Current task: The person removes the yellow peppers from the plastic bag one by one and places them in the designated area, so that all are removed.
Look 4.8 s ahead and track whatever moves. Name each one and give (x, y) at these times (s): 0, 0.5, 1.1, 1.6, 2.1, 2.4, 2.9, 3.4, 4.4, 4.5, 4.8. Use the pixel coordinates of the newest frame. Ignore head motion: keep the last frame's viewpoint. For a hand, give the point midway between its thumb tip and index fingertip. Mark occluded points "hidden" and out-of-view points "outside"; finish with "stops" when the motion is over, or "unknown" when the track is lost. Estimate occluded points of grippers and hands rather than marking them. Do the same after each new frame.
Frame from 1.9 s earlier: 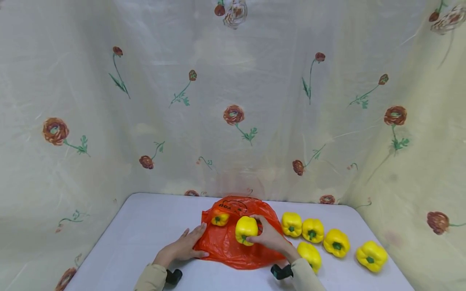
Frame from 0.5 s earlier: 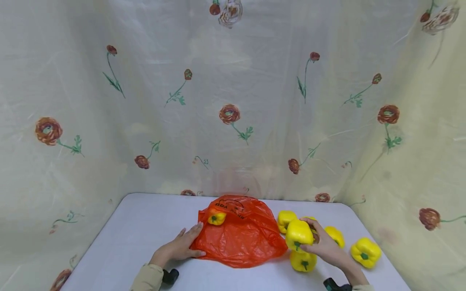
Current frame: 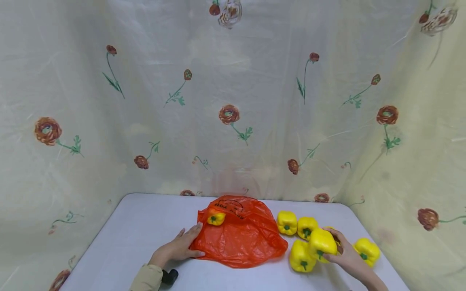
yellow bell pepper: (322, 245) (331, 257) (329, 264) stops
right hand: (321, 234) (330, 245) (329, 251) (328, 252) (332, 247) (336, 243) (332, 237) (312, 223) (262, 210) (256, 211) (243, 214)

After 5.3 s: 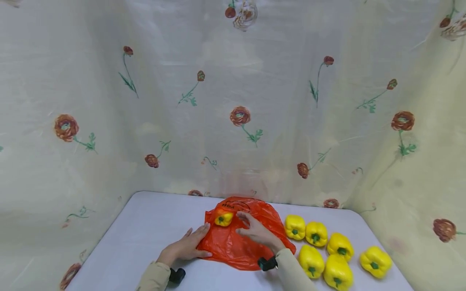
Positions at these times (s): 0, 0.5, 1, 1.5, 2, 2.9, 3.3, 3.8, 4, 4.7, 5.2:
yellow bell pepper: (224, 217) (224, 217) (224, 215) (224, 215) (224, 214) (229, 220) (234, 224) (233, 229) (232, 228) (232, 229) (236, 227)
right hand: (241, 216) (237, 209) (232, 208) (231, 206) (231, 205) (238, 211) (241, 215) (242, 220) stops

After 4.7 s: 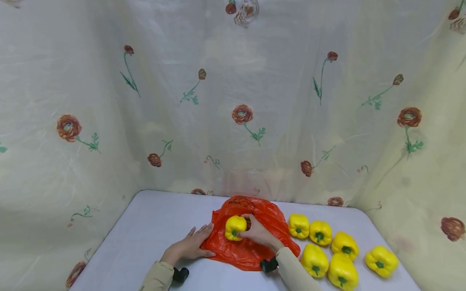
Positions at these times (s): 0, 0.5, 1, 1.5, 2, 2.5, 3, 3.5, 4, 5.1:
yellow bell pepper: (235, 228) (239, 226) (247, 224) (267, 229) (305, 241) (354, 256) (380, 269) (376, 277) (373, 283) (372, 283)
right hand: (244, 220) (246, 219) (254, 217) (272, 223) (308, 233) (352, 245) (378, 257) (375, 264) (373, 271) (378, 250)

